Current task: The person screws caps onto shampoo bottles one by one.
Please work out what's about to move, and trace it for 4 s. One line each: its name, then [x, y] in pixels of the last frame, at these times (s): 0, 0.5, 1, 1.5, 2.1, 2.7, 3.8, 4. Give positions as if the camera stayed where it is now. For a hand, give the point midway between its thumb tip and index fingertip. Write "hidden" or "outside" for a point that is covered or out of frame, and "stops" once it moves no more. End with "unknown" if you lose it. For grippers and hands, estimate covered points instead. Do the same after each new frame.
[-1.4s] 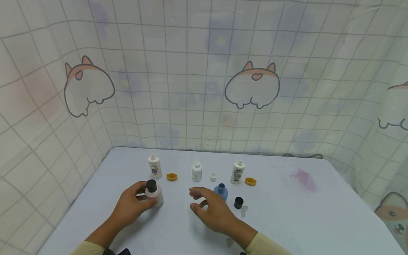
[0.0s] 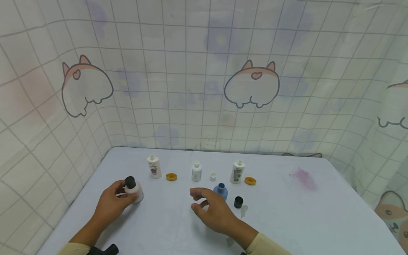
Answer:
left hand: [137, 186] [136, 186] [129, 181] [138, 181] [173, 190] [190, 194] [203, 194] [204, 193]
right hand: [191, 195] [191, 196] [192, 197] [200, 203] [210, 204] [216, 204] [228, 202] [229, 201]

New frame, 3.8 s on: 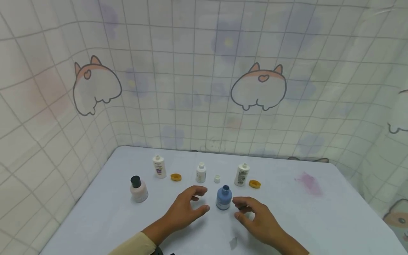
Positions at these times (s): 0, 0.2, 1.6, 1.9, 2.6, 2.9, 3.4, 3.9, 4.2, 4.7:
left hand: [207, 195] [209, 195] [219, 193] [221, 193] [223, 193] [223, 192] [222, 194] [220, 197] stops
right hand: [232, 204] [234, 203] [240, 198] [239, 198] [239, 200] [239, 201] [239, 201] [238, 200] stops

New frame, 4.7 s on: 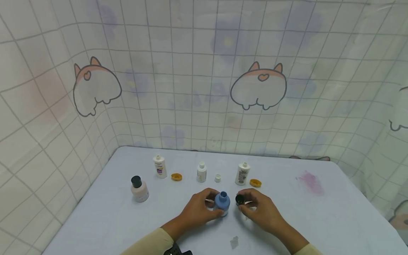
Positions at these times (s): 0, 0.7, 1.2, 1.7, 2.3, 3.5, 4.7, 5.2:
black cap of the blue bottle: [240, 200] [236, 199] [235, 198] [236, 197] [230, 195] [228, 196] stops
right hand: [237, 198] [233, 197] [232, 196] [230, 195] [226, 192] stops

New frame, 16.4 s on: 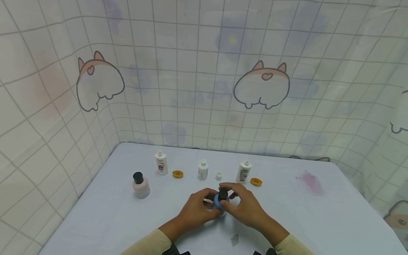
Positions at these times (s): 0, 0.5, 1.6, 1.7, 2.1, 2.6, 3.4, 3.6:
blue bottle: [220, 203] [219, 203] [218, 199] [216, 198] [206, 197] [196, 196] [189, 196] [186, 196]
black cap of the blue bottle: [223, 194] [223, 195] [220, 193] [217, 191] [206, 189] [195, 189] [189, 189] [186, 188]
left hand: [221, 200] [220, 200] [218, 197] [216, 196] [206, 194] [197, 193] [190, 194] [187, 194]

